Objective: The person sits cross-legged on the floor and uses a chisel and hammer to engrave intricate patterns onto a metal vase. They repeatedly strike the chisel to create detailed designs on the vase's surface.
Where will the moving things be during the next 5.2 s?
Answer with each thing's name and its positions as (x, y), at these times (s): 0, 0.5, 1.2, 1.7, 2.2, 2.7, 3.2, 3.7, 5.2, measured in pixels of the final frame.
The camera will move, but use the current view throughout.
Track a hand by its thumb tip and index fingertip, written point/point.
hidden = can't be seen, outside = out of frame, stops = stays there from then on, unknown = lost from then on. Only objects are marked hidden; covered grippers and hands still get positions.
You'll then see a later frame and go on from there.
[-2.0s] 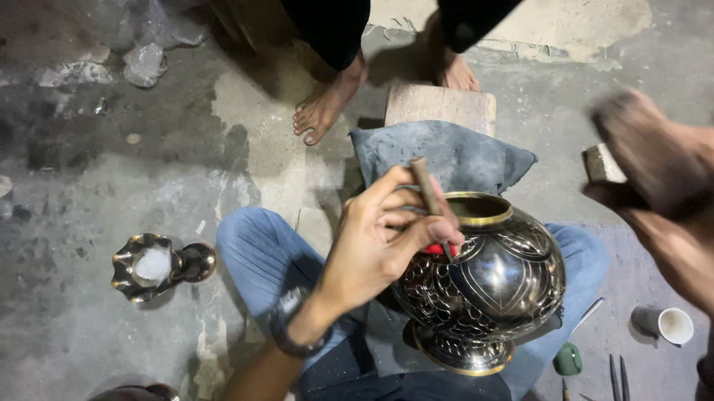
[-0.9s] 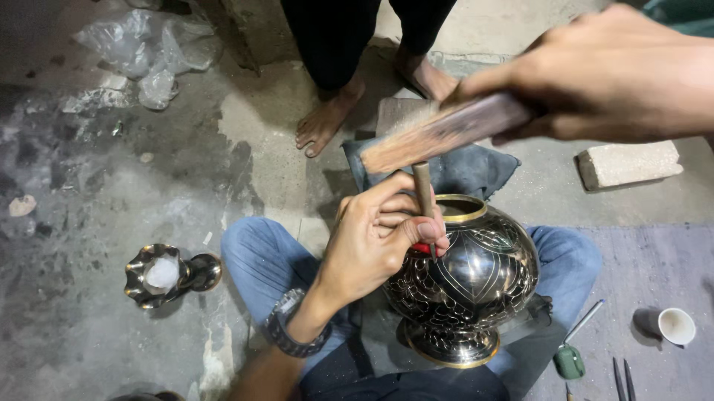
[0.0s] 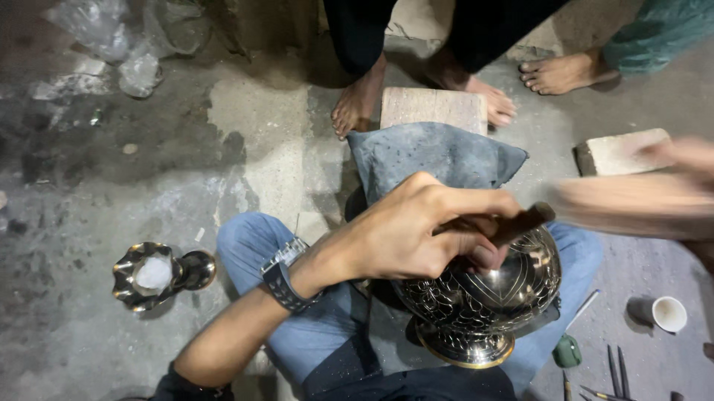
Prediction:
metal chisel with red band: (514, 229) (536, 289) (552, 307) (549, 271) (430, 227) (418, 229) (431, 218) (472, 219) (564, 319)
wooden mallet stick: (653, 206) (686, 236) outside (683, 214) (615, 123) (388, 75) (424, 150) (609, 54) (702, 333)
left hand: (470, 235)/(525, 217) (478, 272)/(536, 288) (512, 302)/(569, 295) (499, 277)/(544, 274) (453, 242)/(445, 224) (446, 235)/(425, 229) (453, 231)/(445, 225) (461, 233)/(481, 218) (518, 306)/(580, 312)
right hand: (615, 223)/(629, 180) (646, 289)/(673, 246) (679, 293)/(698, 282) (638, 282)/(651, 235) (561, 182)/(602, 100) (440, 121)/(431, 16) (495, 132)/(409, 90) (565, 159)/(543, 85) (636, 292)/(663, 280)

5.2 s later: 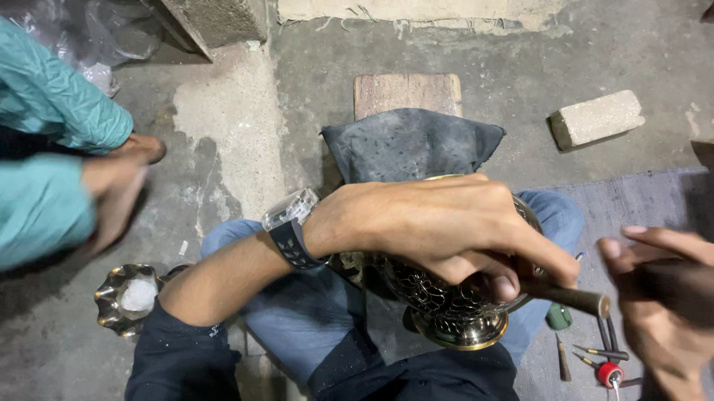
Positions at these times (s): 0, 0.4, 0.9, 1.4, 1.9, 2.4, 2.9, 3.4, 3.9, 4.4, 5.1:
metal chisel with red band: (552, 294) (545, 280) (435, 218) (406, 240) (422, 233) (473, 225) (528, 256) (564, 290) (567, 315) (533, 251) (423, 250)
wooden mallet stick: (678, 287) (682, 246) (642, 151) (440, 74) (435, 159) (573, 114) (690, 184) (686, 271) (662, 316) (643, 227) (510, 16)
left hand: (508, 286)/(567, 286) (487, 261)/(551, 276) (449, 233)/(457, 205) (437, 247)/(415, 235) (433, 235)/(432, 231) (457, 238)/(477, 224) (483, 268)/(537, 253) (503, 274)/(586, 286) (513, 301)/(593, 308) (472, 256)/(549, 235) (440, 254)/(435, 249)
right hand: (616, 256)/(639, 241) (662, 238)/(661, 242) (595, 181)/(611, 148) (489, 99)/(483, 45) (504, 126)/(441, 116) (585, 138)/(528, 85) (613, 226)/(618, 189) (616, 254)/(642, 224) (630, 262)/(632, 241) (631, 233)/(611, 194) (458, 80)/(459, 36)

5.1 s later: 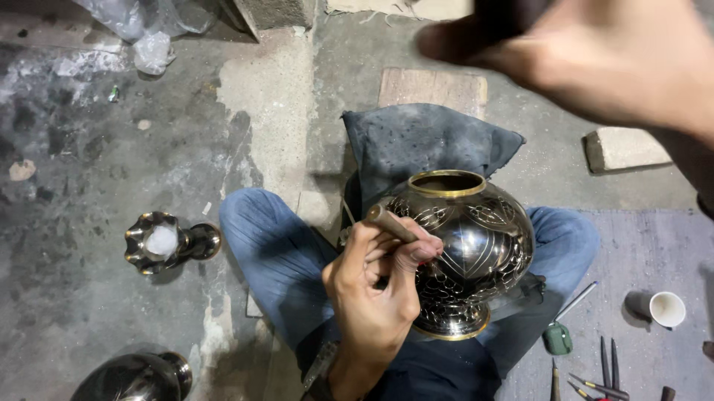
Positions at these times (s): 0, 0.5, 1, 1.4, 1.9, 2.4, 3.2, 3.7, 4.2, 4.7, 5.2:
metal chisel with red band: (402, 229) (435, 222) (506, 255) (523, 306) (540, 303) (535, 293) (405, 243) (412, 239) (461, 241) (525, 278) (528, 333)
wooden mallet stick: (508, 17) (464, 86) (594, 241) (654, 313) (648, 305) (582, 213) (489, 84) (346, 149) (572, 173) (669, 249) (626, 352)
left hand: (417, 236)/(412, 229) (435, 231)/(444, 222) (481, 266)/(515, 240) (471, 278)/(555, 296) (499, 291)/(569, 303) (478, 266)/(543, 287) (427, 246)/(417, 242) (428, 248)/(425, 241) (464, 258)/(474, 243) (474, 267)/(556, 267) (495, 302)/(572, 331)
right hand: (454, 72)/(460, 31) (444, 111)/(405, 56) (594, 195)/(619, 175) (609, 273)/(631, 262) (619, 295)/(634, 287) (624, 274)/(631, 269) (550, 91)/(557, 95) (441, 150)/(387, 127) (616, 161)/(537, 121) (608, 258)/(618, 226) (595, 280)/(617, 269)

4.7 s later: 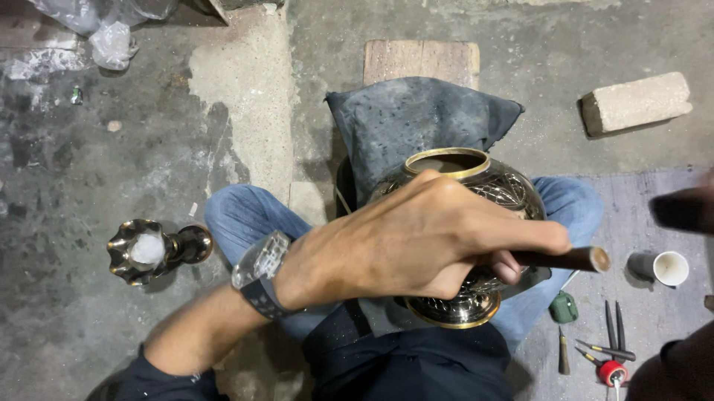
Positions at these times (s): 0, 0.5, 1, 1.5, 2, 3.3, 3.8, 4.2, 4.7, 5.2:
metal chisel with red band: (550, 260) (557, 318) (577, 307) (571, 269) (426, 252) (504, 236) (560, 280) (571, 320) (89, 135) (139, 224)
wooden mallet stick: (692, 209) (651, 322) (655, 277) (626, 247) (676, 86) (600, 163) (672, 210) (688, 287) (572, 234) (550, 279)
left hand: (490, 251)/(587, 246) (515, 287)/(606, 313) (520, 286)/(614, 299) (506, 254)/(580, 254) (453, 255)/(443, 246) (463, 243)/(503, 219) (483, 268)/(573, 268) (526, 286)/(623, 314) (119, 134)/(110, 115) (189, 245)/(131, 222)
right hand: (625, 224)/(634, 189) (614, 249)/(636, 235) (632, 259)/(647, 269) (595, 242)/(608, 227) (566, 145)/(585, 107) (618, 164)/(553, 124) (648, 209)/(668, 180) (604, 248)/(636, 233) (544, 246)/(575, 246) (559, 250)/(578, 226)

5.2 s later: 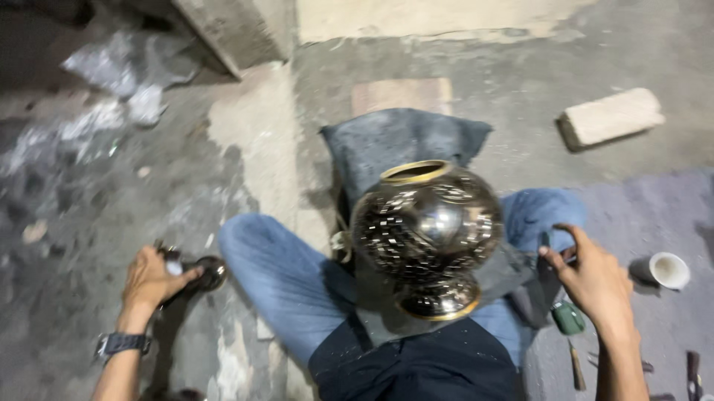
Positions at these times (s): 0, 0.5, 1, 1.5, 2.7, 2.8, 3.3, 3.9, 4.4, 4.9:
metal chisel with red band: (163, 252) (228, 241) (384, 214) outside (318, 209) (332, 217) (431, 210) (501, 154) (517, 164) (493, 147)
wooden mallet stick: (543, 284) (478, 331) (478, 331) (478, 331) (478, 331) (478, 330) (591, 247) (635, 190) (684, 113) (539, 95)
small black vase with fluted rim: (184, 273) (141, 178) outside outside hidden hidden hidden hidden hidden hidden
left hand: (206, 270)/(156, 251) (171, 192)/(109, 177) unknown
right hand: (544, 254)/(560, 230) (628, 219)/(652, 194) outside outside (490, 261)/(482, 243) (480, 275)/(471, 249) (609, 232)/(607, 226) (579, 219)/(599, 210) (589, 161)/(624, 132) (541, 144)/(540, 100)

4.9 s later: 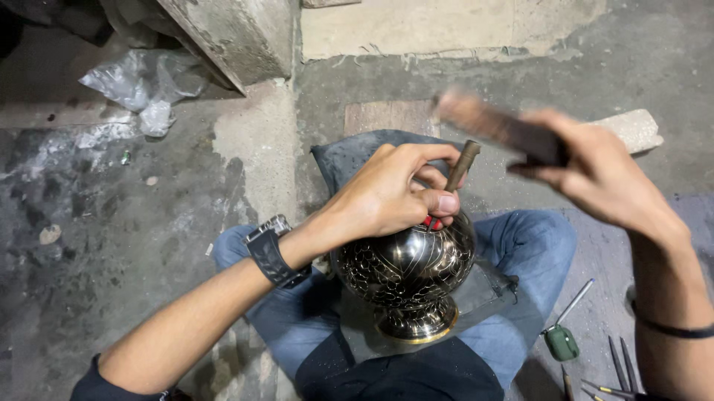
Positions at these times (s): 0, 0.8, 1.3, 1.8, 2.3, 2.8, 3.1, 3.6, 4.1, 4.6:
metal chisel with red band: (455, 182) (416, 188) (417, 175) (467, 186) (481, 200) (493, 225) (490, 226) (459, 191) (429, 189) (404, 206)
wooden mallet stick: (504, 130) (444, 115) (506, 79) (574, 136) (550, 176) (624, 212) (623, 213) (602, 112) (451, 134) (414, 56)
left hand: (455, 204)/(465, 178) (432, 202)/(423, 178) (436, 192)/(434, 168) (458, 214)/(464, 193) (474, 226)/(501, 188) (472, 242)/(520, 212) (467, 241)/(513, 214) (451, 213)/(469, 176) (435, 207)/(434, 177) (423, 225)/(415, 205)
right hand: (511, 175)/(511, 133) (511, 127)/(469, 70) (522, 135)/(521, 69) (538, 177)/(563, 151) (526, 206)/(552, 157) (554, 231)/(601, 202) (552, 241)/(585, 212) (526, 162)/(576, 97) (492, 138)/(468, 79) (462, 129)/(404, 52)

